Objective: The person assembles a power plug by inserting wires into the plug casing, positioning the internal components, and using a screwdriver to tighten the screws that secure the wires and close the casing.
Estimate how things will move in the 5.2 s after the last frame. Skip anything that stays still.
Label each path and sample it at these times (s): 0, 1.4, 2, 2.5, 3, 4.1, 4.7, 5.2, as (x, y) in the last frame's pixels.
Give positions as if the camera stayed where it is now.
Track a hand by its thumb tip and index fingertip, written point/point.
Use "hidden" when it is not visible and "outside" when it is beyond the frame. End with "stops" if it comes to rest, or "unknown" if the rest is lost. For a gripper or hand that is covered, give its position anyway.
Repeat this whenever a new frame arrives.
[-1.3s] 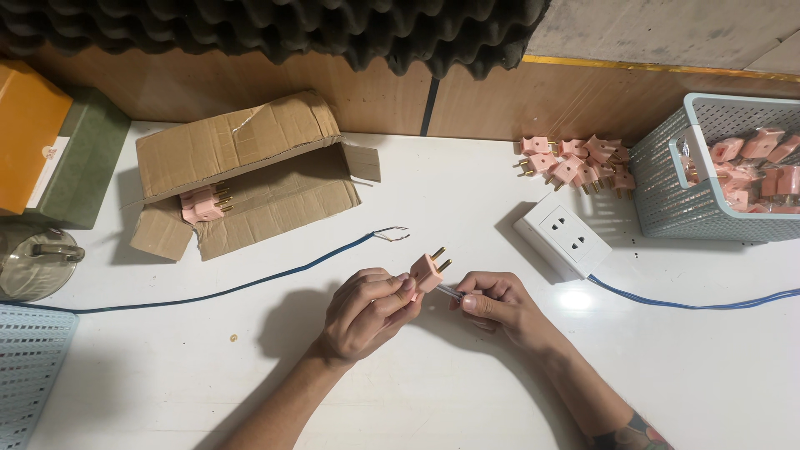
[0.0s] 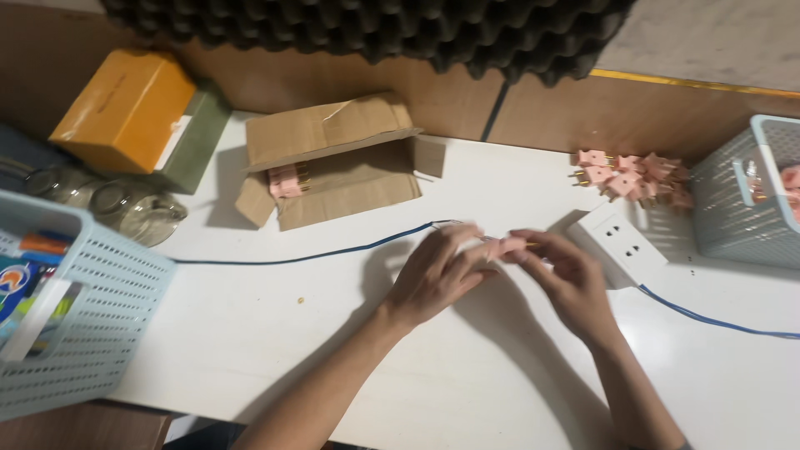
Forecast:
pink two-pin plug: hidden hidden hidden hidden hidden (494, 261) (477, 266) (494, 279)
clear-handled tester screwdriver: (530, 246) (521, 249) (521, 249) (521, 249) (521, 249) (521, 249) (533, 248) (562, 267)
left hand: (487, 272)/(495, 243) (468, 227)/(438, 189) (454, 235)/(440, 196) (463, 226)/(445, 194) (527, 296)/(536, 274) (491, 256)/(500, 243) (494, 282)/(478, 252) (500, 294)/(496, 277)
right hand: (512, 257)/(510, 232) (283, 183)/(294, 186) (325, 177)/(342, 174) (283, 299)/(275, 304) (597, 202)/(597, 175) (498, 287)/(515, 263) (549, 265)/(555, 254) (566, 269)/(565, 250)

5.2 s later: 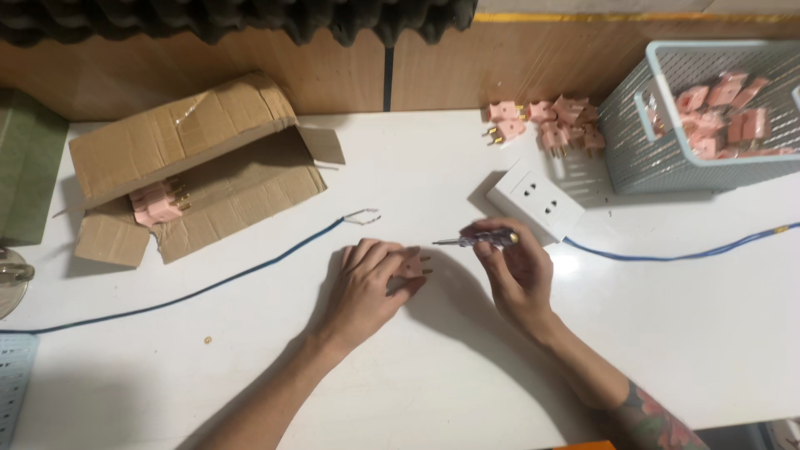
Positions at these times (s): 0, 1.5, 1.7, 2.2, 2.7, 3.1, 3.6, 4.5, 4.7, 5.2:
clear-handled tester screwdriver: (478, 239) (465, 250) (456, 265) (445, 270) (429, 271) (421, 275) (430, 271) (434, 270) stops
left hand: (419, 281)/(412, 264) (419, 286)/(406, 262) (426, 290)/(410, 266) (426, 291)/(412, 267) (424, 292)/(411, 271) (425, 292)/(404, 282) (424, 291)/(410, 275) (423, 293)/(415, 270) stops
right hand: (476, 244)/(473, 224) (473, 250)/(487, 227) (459, 267)/(469, 241) (449, 277)/(450, 239) (432, 275)/(419, 252) (422, 272)/(409, 269) (435, 271)/(420, 252) (441, 273)/(434, 249) stops

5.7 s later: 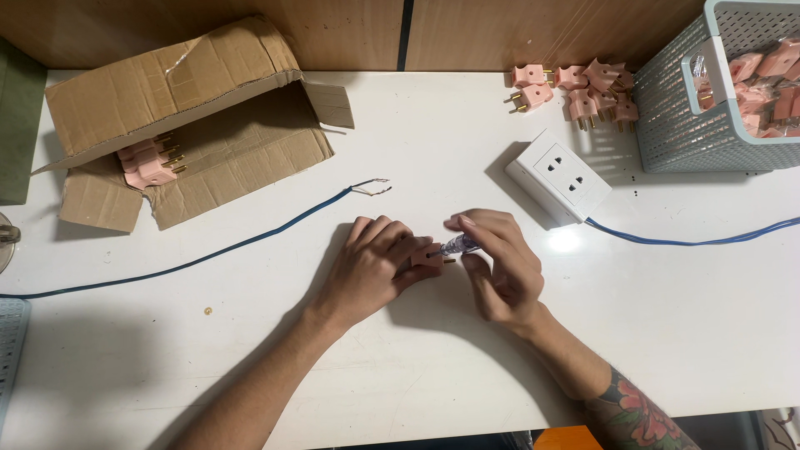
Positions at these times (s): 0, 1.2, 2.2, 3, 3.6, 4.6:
pink two-pin plug: (426, 255) (427, 255) (405, 226) (370, 188) (369, 195) (416, 225)
clear-handled tester screwdriver: (455, 246) (454, 247) (465, 198) (462, 238) (438, 223) (479, 183)
tiny metal nut: hidden hidden (426, 256) (425, 256) (403, 222) (403, 222)
left hand: (436, 272)/(429, 246) (438, 272)/(429, 247) (410, 238)/(406, 217) (364, 199)/(361, 172) (375, 207)/(363, 187) (416, 232)/(420, 216)
right hand: (466, 255)/(460, 225) (458, 252)/(455, 220) (478, 210)/(477, 196) (482, 229)/(478, 225) (460, 217)/(458, 211) (501, 194)/(493, 179)

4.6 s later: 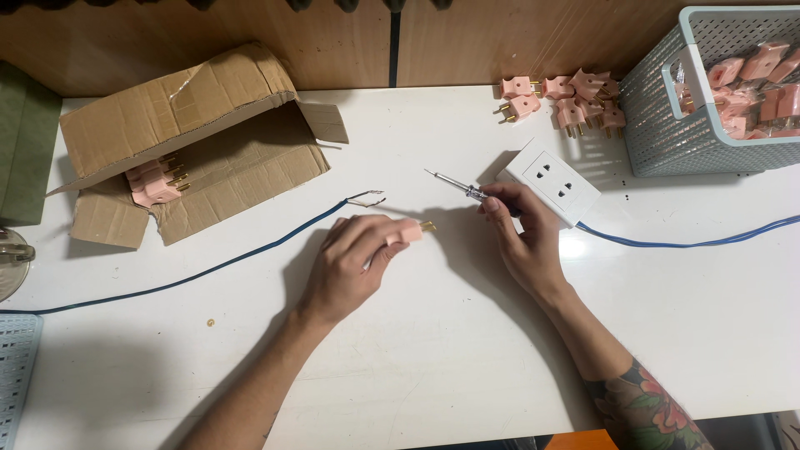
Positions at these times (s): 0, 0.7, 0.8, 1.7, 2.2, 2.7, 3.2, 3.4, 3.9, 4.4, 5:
pink two-pin plug: (406, 233) (418, 248) (421, 249) (423, 250) (421, 253) (425, 255) stops
clear-handled tester screwdriver: (468, 190) (441, 237) (440, 241) (478, 217) (496, 192) (469, 203) (488, 195) (484, 193) (484, 233) (469, 242) (458, 254)
pink plug cover half: hidden hidden hidden (452, 228) (456, 206) (445, 207) stops
left hand: (406, 239)/(410, 224) (416, 258)/(421, 235) (414, 263)/(419, 226) (416, 264)/(412, 212) (423, 264)/(426, 230) (432, 265)/(430, 243) (433, 268)/(426, 248) (432, 268)/(427, 250) (430, 272)/(420, 254) (434, 269)/(419, 258) (433, 269)/(424, 249)
right hand: (489, 200)/(481, 186) (436, 251)/(458, 237) (421, 258)/(451, 239) (453, 226)/(453, 234) (471, 198)/(475, 229) (477, 212)/(477, 197) (491, 212)/(500, 202) (493, 214)/(494, 186) (494, 237)/(503, 197) (468, 250)/(479, 223) (454, 264)/(465, 230)

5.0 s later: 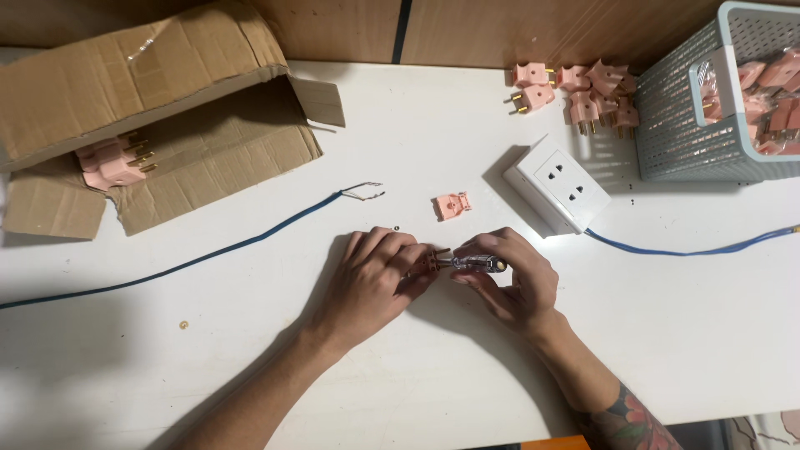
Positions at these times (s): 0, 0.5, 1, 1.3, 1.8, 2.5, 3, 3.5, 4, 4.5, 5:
clear-handled tester screwdriver: (469, 262) (449, 262) (455, 265) (455, 269) (458, 266) (459, 261) (463, 258) (512, 239) (521, 217) (476, 244) (468, 250)
left hand: (436, 273)/(428, 252) (436, 273)/(430, 256) (435, 276)/(431, 255) (436, 278)/(435, 255) (434, 278)/(435, 254) (435, 274)/(432, 253) (434, 273)/(433, 252) (426, 268)/(421, 249) (429, 220)/(419, 184) (438, 277)/(425, 243) (442, 273)/(426, 248)
right hand: (461, 271)/(479, 238) (461, 263)/(455, 243) (456, 270)/(461, 241) (460, 272)/(460, 250) (465, 272)/(464, 247) (475, 263)/(474, 238) (473, 264)/(474, 235) (525, 247)/(557, 212) (537, 219)/(566, 188) (487, 248)/(510, 226) (474, 258)/(491, 238)

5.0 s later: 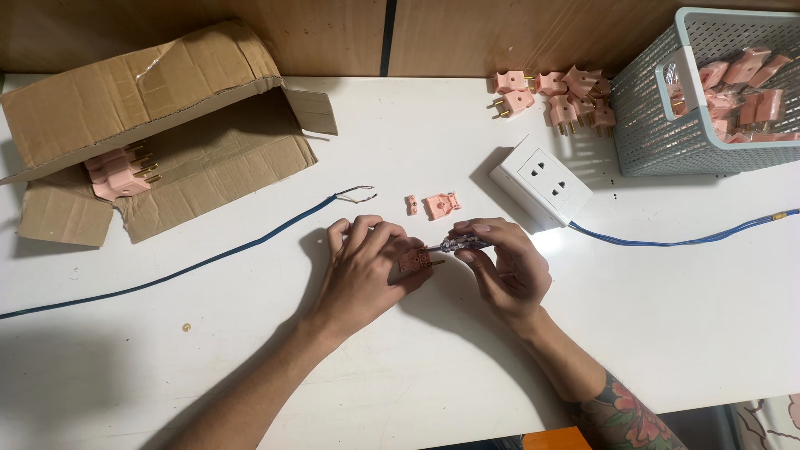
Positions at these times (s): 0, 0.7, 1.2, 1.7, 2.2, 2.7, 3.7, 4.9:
clear-handled tester screwdriver: (456, 244) (448, 248) (447, 250) (449, 250) (449, 249) (448, 250) (452, 251) (447, 261)
right hand: (463, 252)/(476, 230) (462, 253)/(461, 228) (461, 255)/(458, 233) (462, 255)/(457, 234) (464, 258)/(460, 235) (453, 260)/(455, 231) (461, 255)/(466, 229) (451, 269)/(456, 245)

